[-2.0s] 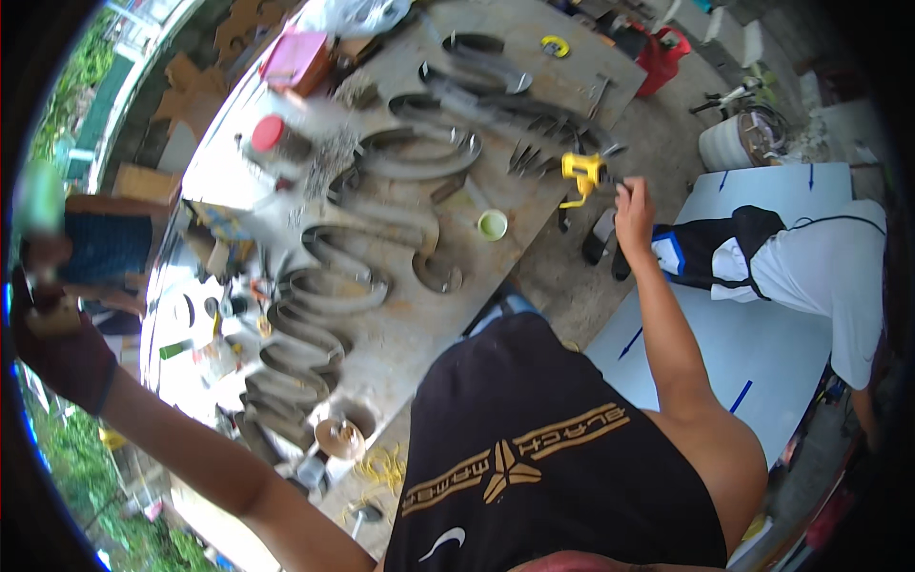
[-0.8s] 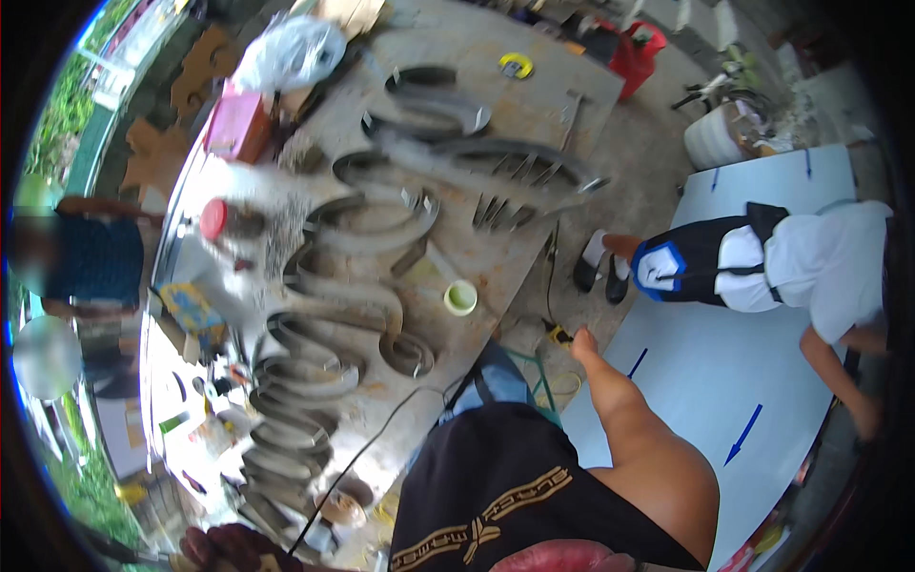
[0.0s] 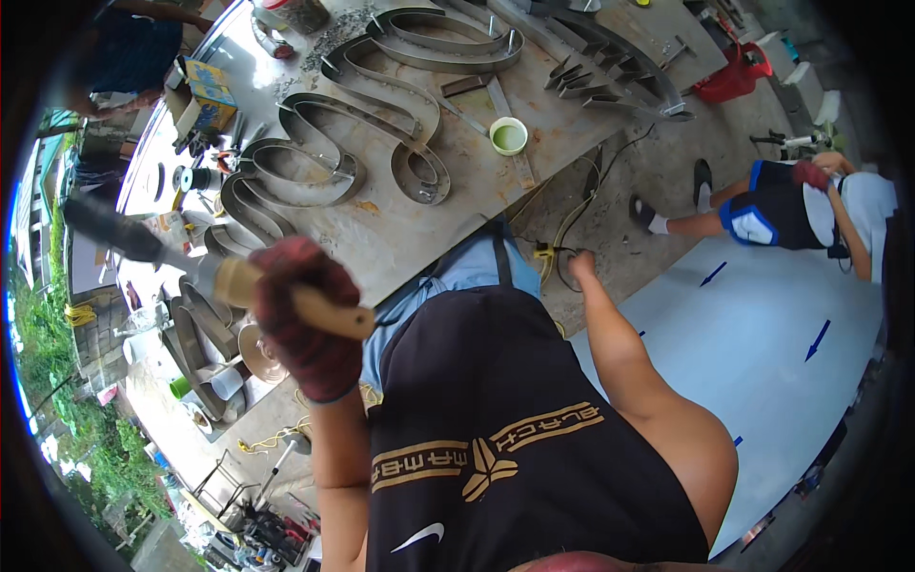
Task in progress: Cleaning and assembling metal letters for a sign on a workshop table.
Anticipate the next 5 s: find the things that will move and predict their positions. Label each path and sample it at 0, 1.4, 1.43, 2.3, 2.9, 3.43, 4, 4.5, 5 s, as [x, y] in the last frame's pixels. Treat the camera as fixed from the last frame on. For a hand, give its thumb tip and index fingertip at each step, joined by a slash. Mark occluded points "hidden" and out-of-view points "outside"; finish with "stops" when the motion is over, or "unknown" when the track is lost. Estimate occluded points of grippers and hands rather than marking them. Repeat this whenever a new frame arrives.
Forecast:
wooden-handled soldering iron: [200, 267] [671, 279] [672, 261] [733, 97] [722, 69] [720, 82] [666, 156] [428, 183] [374, 209]
left hand: [272, 279]/[295, 255] [542, 250]/[541, 211] [527, 245]/[526, 208] [412, 227]/[410, 202] [377, 246]/[374, 224] [371, 252]/[368, 230] [362, 218]/[355, 205] [465, 248]/[467, 225] [429, 245]/[434, 230]
right hand: [568, 256]/[574, 250] [680, 234]/[676, 227] [681, 230]/[677, 223] [721, 112]/[717, 118] [705, 84]/[706, 88] [704, 97]/[705, 101] [647, 203]/[661, 193] [460, 244]/[488, 208] [438, 272]/[447, 224]

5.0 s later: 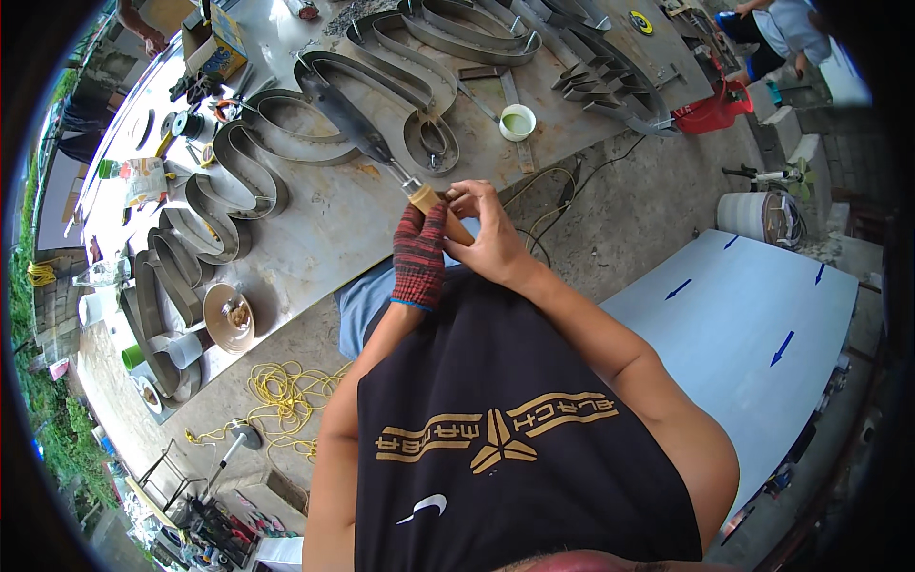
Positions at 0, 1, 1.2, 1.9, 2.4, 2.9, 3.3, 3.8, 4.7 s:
wooden-handled soldering iron: [389, 162] [340, 174] [342, 171] [346, 156] [351, 145] [363, 138] [349, 149] [341, 159] [335, 162]
small white cup: [516, 123] [523, 116] [529, 107] [676, 49] [649, 46] [644, 47] [652, 61] [637, 60] [636, 54]
left hand: [438, 206]/[441, 194] [396, 202]/[400, 194] [399, 203]/[402, 195] [405, 192]/[403, 187] [412, 172]/[408, 172] [422, 167]/[419, 166] [412, 181]/[407, 176] [404, 185]/[399, 177] [403, 193]/[398, 183]
right hand: [444, 233]/[462, 185] [517, 134]/[546, 89] [522, 126]/[558, 82] [662, 52]/[703, 48] [641, 47]/[671, 46] [634, 50]/[668, 42] [641, 62]/[675, 54] [635, 64]/[656, 57] [480, 106]/[483, 94]

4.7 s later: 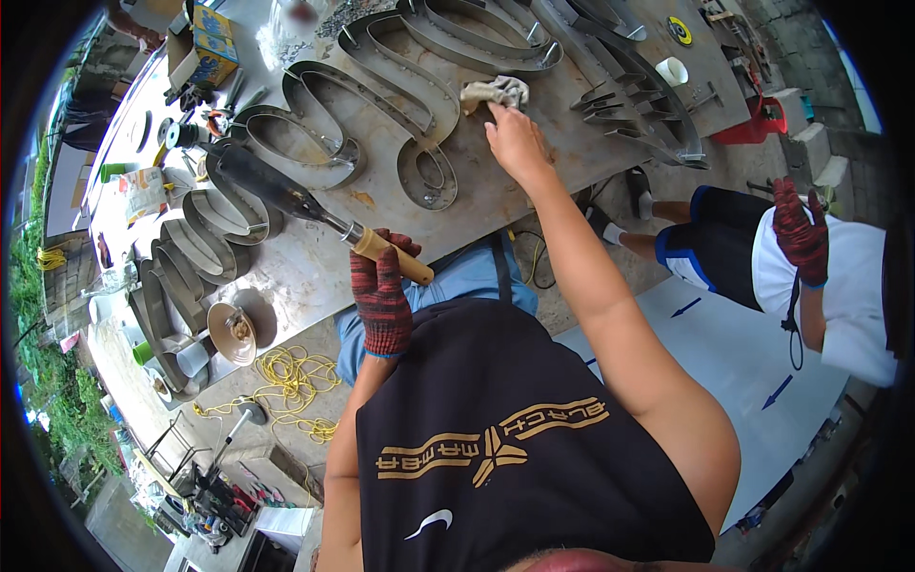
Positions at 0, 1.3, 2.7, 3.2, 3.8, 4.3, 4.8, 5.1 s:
wooden-handled soldering iron: [317, 213] [301, 231] [318, 190] [324, 190] [321, 201] [295, 239] [280, 248] [289, 242]
crumpled off-white rag: [495, 94] [495, 94] [495, 94] [495, 94] [497, 97] [491, 101] [502, 126] [502, 126]
left hand: [388, 249]/[385, 232] [369, 263]/[371, 246] [378, 221]/[379, 209] [381, 219]/[382, 210] [387, 240]/[387, 224] [363, 266]/[365, 249] [352, 272]/[356, 252] [357, 271]/[360, 251]
right hand: [487, 126]/[491, 111] [493, 125]/[497, 121] [681, 64]/[683, 69] [689, 74]/[693, 80] [515, 107]/[503, 91] [486, 120]/[487, 116] [551, 120]/[556, 109] [527, 162]/[548, 152]

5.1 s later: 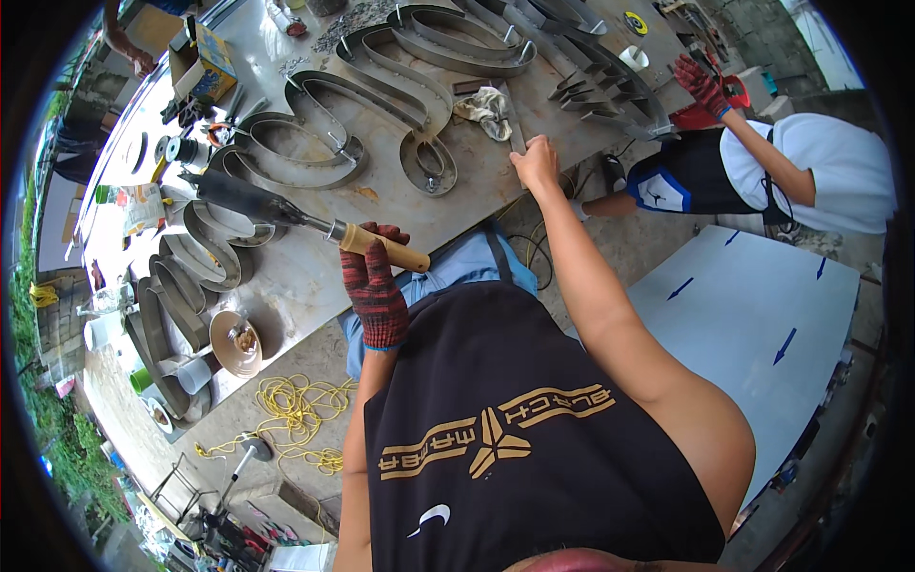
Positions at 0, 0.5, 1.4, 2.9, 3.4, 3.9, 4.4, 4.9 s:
wooden-handled soldering iron: [305, 219] [302, 228] [293, 238] [310, 224] [323, 197] [319, 201] [325, 202] [344, 176]
metal try square: [513, 122] [549, 119] [529, 141] [536, 129] [541, 126] [541, 126] [536, 137] [516, 154]
left hand: [373, 241]/[373, 227] [372, 248]/[373, 233] [361, 256]/[363, 238] [375, 247]/[378, 231] [387, 233]/[389, 221] [382, 236]/[383, 221] [386, 233]/[385, 221] [408, 220]/[401, 208]
right hand: [513, 154]/[532, 143] [545, 160]/[554, 157] [537, 181]/[533, 173] [541, 175]/[553, 154] [543, 163]/[554, 145] [542, 161]/[554, 144] [538, 168]/[551, 149] [469, 196]/[467, 173]

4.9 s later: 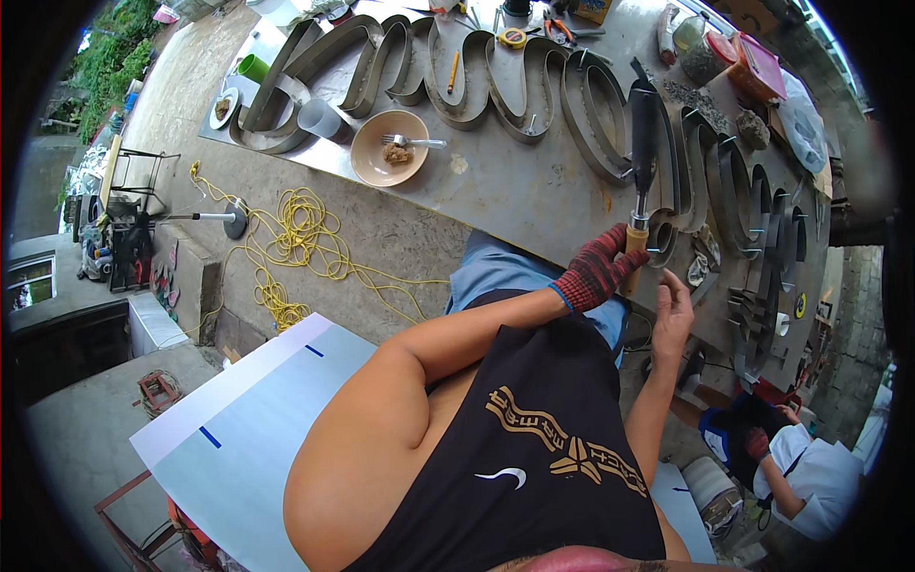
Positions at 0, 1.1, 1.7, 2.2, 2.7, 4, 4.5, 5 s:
wooden-handled soldering iron: [642, 186] [687, 215] [720, 218] [722, 220] [720, 221] [732, 228] [736, 223] [729, 202]
left hand: [643, 258]/[640, 245] [565, 232]/[568, 213] [423, 158]/[414, 147] [443, 148]/[435, 132] [431, 137]/[429, 129] [356, 111]/[357, 113] [368, 141]/[376, 132] [393, 143]/[391, 135]
right hand: [665, 287]/[675, 274] [645, 273]/[648, 272] [675, 276]/[676, 268] [678, 275]/[681, 266] [679, 274]/[681, 267] [690, 275]/[691, 267] [694, 271]/[695, 262] [694, 256]/[693, 248]

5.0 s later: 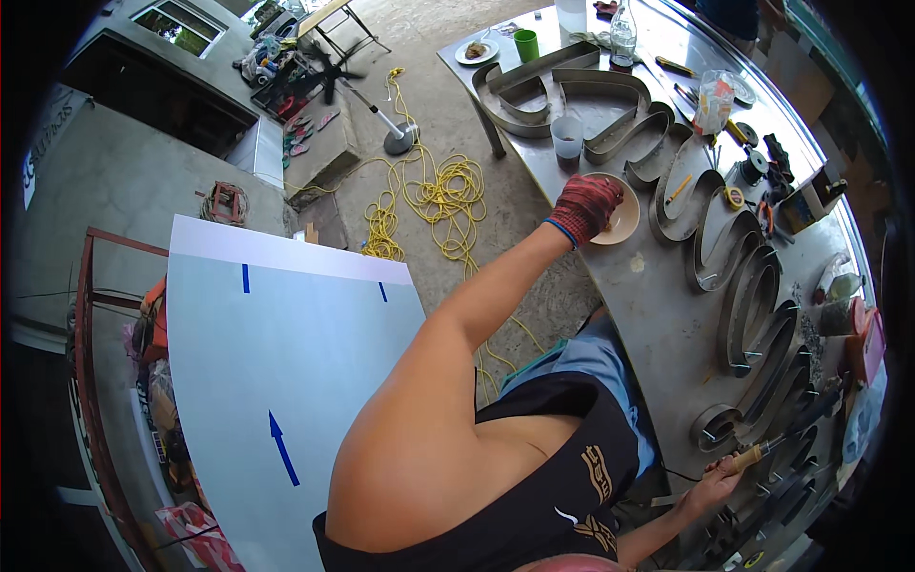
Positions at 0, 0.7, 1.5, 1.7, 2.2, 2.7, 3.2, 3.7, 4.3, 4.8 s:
wooden-handled soldering iron: [783, 436] [772, 452] [775, 453] [775, 450] [779, 454] [783, 461] [786, 447] [795, 437] [792, 445] [798, 448]
metal fork: hidden [583, 190] [563, 182] [568, 181] [650, 316] [615, 404] [545, 306] [594, 160] [607, 236] [606, 235]
brown piece of food: [600, 216] [598, 213] [598, 193] [606, 195] [690, 452] [726, 502] [690, 401] [631, 166] [614, 210] [614, 210]
left hand: [611, 207]/[613, 200] [579, 174]/[582, 180] [538, 163]/[549, 171] [542, 158]/[554, 165] [584, 90]/[599, 173] [525, 64]/[567, 157] [460, 93]/[504, 118] [556, 141]/[567, 147] [597, 255]/[607, 253] [591, 262]/[605, 237]
right hand: [734, 458]/[736, 452] [724, 468]/[728, 462] [726, 468]/[729, 463] [727, 467]/[729, 462] [733, 469]/[736, 465] [733, 476]/[736, 473] [736, 465]/[739, 463] [747, 462]/[749, 461] [739, 466]/[742, 461] [749, 467]/[753, 459]

